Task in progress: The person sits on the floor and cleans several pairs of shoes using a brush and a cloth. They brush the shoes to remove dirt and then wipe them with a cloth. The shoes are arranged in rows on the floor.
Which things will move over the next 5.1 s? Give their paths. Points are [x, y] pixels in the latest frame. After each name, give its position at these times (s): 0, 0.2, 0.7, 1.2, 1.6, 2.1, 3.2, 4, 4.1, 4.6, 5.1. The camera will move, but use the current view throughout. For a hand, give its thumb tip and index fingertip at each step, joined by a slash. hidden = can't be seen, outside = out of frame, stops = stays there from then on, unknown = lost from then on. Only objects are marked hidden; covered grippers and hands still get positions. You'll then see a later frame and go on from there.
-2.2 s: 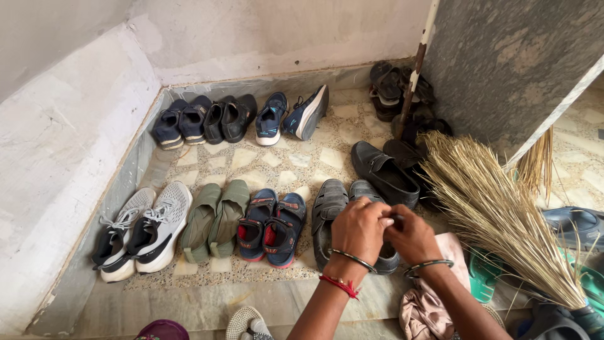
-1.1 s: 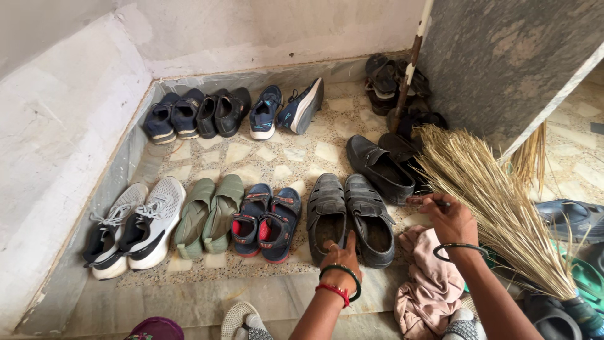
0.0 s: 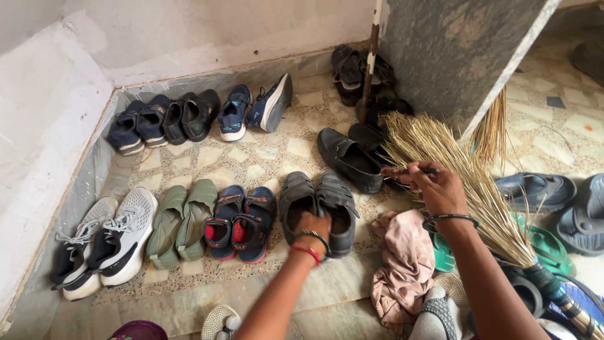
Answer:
small brush with dark handle: [401, 172] [401, 169] [404, 169] [377, 185] [351, 188] [314, 145] [336, 131] [338, 122] [339, 129] [342, 155] [319, 145]
grey strapped sandal shoe: [298, 203] [294, 189] [294, 184] [294, 195] [304, 207] stops
navy and turquoise sneaker: [271, 104] [271, 104] [271, 104] [271, 104] [271, 104] [271, 104] [271, 104] [289, 89] [294, 93] [298, 121] [283, 119]
left hand: [325, 223]/[324, 224] [310, 210]/[318, 209] [308, 205]/[316, 203] [300, 231]/[310, 224] [195, 155]/[208, 138] [114, 179]/[137, 157] [151, 186]/[154, 174] [224, 148]/[227, 142] [221, 152]/[224, 146] [222, 155]/[225, 158] [214, 132]/[238, 142]
right hand: [412, 168]/[410, 168] [412, 165]/[407, 166] [413, 167]/[409, 169] [375, 187]/[371, 188] [352, 186]/[356, 188] [309, 136]/[315, 137] [274, 117]/[276, 117] [278, 120]/[282, 90] [285, 122]/[292, 94] [315, 132]/[320, 133] [289, 119]/[302, 124]

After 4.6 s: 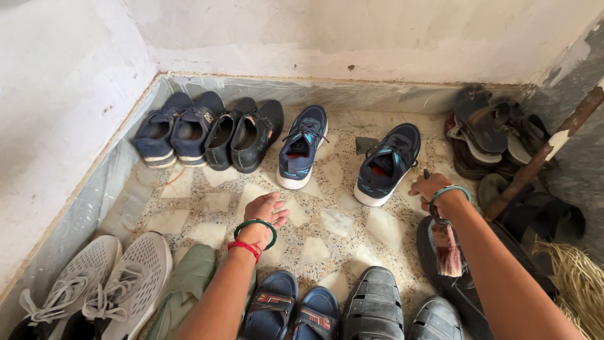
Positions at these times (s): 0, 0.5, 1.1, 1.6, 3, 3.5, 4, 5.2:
small brush with dark handle: [444, 236] [412, 211] [384, 224] [398, 216] outside outside [426, 329] [410, 289]
navy and turquoise sneaker: [388, 164] [368, 158] [340, 132] [341, 155] stops
navy and turquoise sneaker: [303, 146] [309, 142] [302, 125] [301, 155] stops
left hand: [276, 194]/[277, 193] [273, 160]/[299, 172] [277, 152]/[294, 161] [307, 173]/[303, 172] [270, 307]/[270, 266] [340, 309]/[336, 268] [348, 315]/[350, 290] [314, 308]/[309, 281]
right hand: [409, 189]/[415, 190] [379, 161]/[391, 168] [343, 166]/[363, 153] [359, 184]/[363, 186] outside outside [463, 314]/[452, 323] [459, 281]/[434, 282]

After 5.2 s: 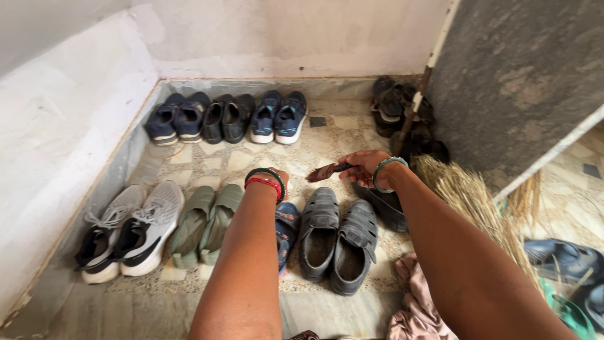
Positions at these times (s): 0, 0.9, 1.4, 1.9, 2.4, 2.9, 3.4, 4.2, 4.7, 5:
small brush with dark handle: [328, 171] [325, 189] [340, 190] [361, 205] [391, 220] [375, 210] [361, 201] [379, 223] [386, 231] [379, 226]
left hand: [280, 196]/[277, 187] [274, 201]/[273, 190] [268, 195]/[268, 186] [265, 193]/[265, 185] [266, 192]/[267, 187] [270, 190]/[272, 186] [272, 191]/[274, 189] [304, 228]/[304, 228] [316, 249]/[316, 248] [315, 231]/[314, 230]
right hand: [350, 160]/[340, 166] [342, 185]/[352, 187] [353, 183]/[364, 184] [389, 191]/[394, 198] [403, 191]/[407, 199] [394, 197]/[400, 202] [379, 183]/[385, 193] [383, 209]/[394, 204] [377, 227]/[380, 230] [376, 204]/[379, 217]

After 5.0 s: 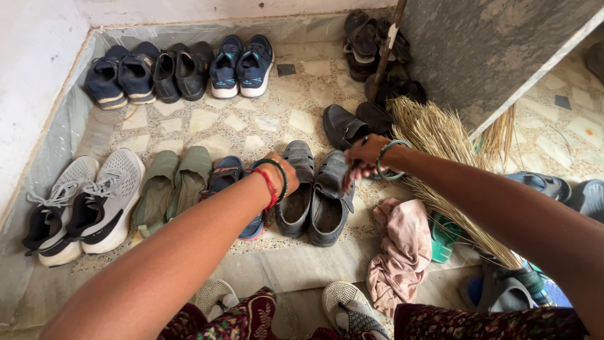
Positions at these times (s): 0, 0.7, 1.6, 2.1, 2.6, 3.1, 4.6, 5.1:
small brush with dark handle: [349, 176] [342, 170] [312, 176] [291, 177] [282, 192] [277, 186] [305, 168] [309, 161]
left hand: [283, 187]/[283, 186] [283, 189]/[286, 186] [274, 187]/[278, 183] [259, 185]/[263, 180] [264, 180]/[269, 171] [258, 186]/[260, 174] stops
right hand: [345, 153]/[349, 166] [347, 150]/[347, 162] [309, 151]/[308, 162] [285, 147]/[285, 160] [269, 156]/[281, 173] [269, 162]/[276, 176] [293, 131]/[299, 148] [299, 127]/[304, 141]

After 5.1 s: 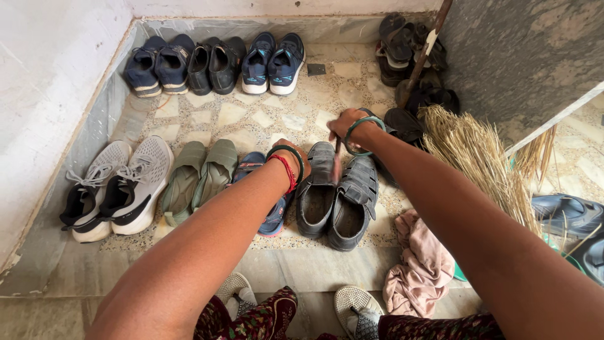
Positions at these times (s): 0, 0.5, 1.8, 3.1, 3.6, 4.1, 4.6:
small brush with dark handle: [337, 161] [328, 138] [378, 168] [387, 160] [405, 194] [396, 166] [380, 158]
left hand: [288, 178]/[291, 170] [287, 179]/[290, 169] [307, 193]/[309, 190] [307, 199]/[307, 198] [303, 198]/[303, 197] [311, 187]/[313, 185] [313, 182]/[316, 178]
right hand: [330, 125]/[333, 140] [322, 117]/[326, 132] [374, 149]/[381, 165] [412, 157]/[433, 164] [414, 168]/[428, 166] [419, 155]/[424, 155] [413, 153]/[417, 155]

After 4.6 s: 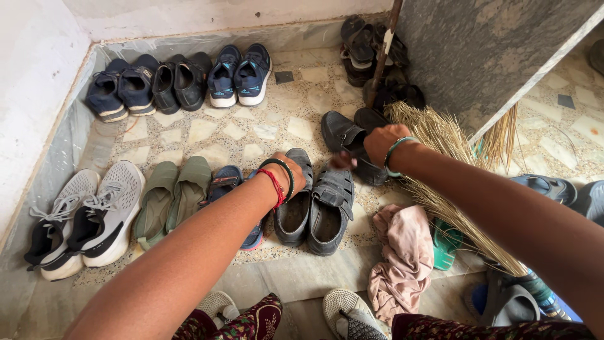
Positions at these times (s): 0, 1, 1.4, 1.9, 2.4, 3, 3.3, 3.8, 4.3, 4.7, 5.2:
small brush with dark handle: [347, 159] [356, 168] [346, 151] [317, 142] [296, 152] [338, 158] [336, 167] [353, 178] [356, 179] [347, 168] [334, 162]
left hand: [284, 189]/[288, 186] [283, 188]/[286, 185] [280, 189]/[284, 186] [270, 190]/[274, 184] [271, 188]/[277, 178] [265, 189]/[269, 183] [272, 188]/[276, 182] stops
right hand: [377, 150]/[382, 151] [353, 166]/[354, 168] [348, 148]/[351, 150] [321, 139]/[319, 138] [302, 121]/[302, 135] [336, 127]/[338, 142] [331, 119]/[335, 139] [342, 129]/[347, 148] [347, 142]/[353, 151] [343, 124]/[345, 142] [334, 121]/[339, 140]

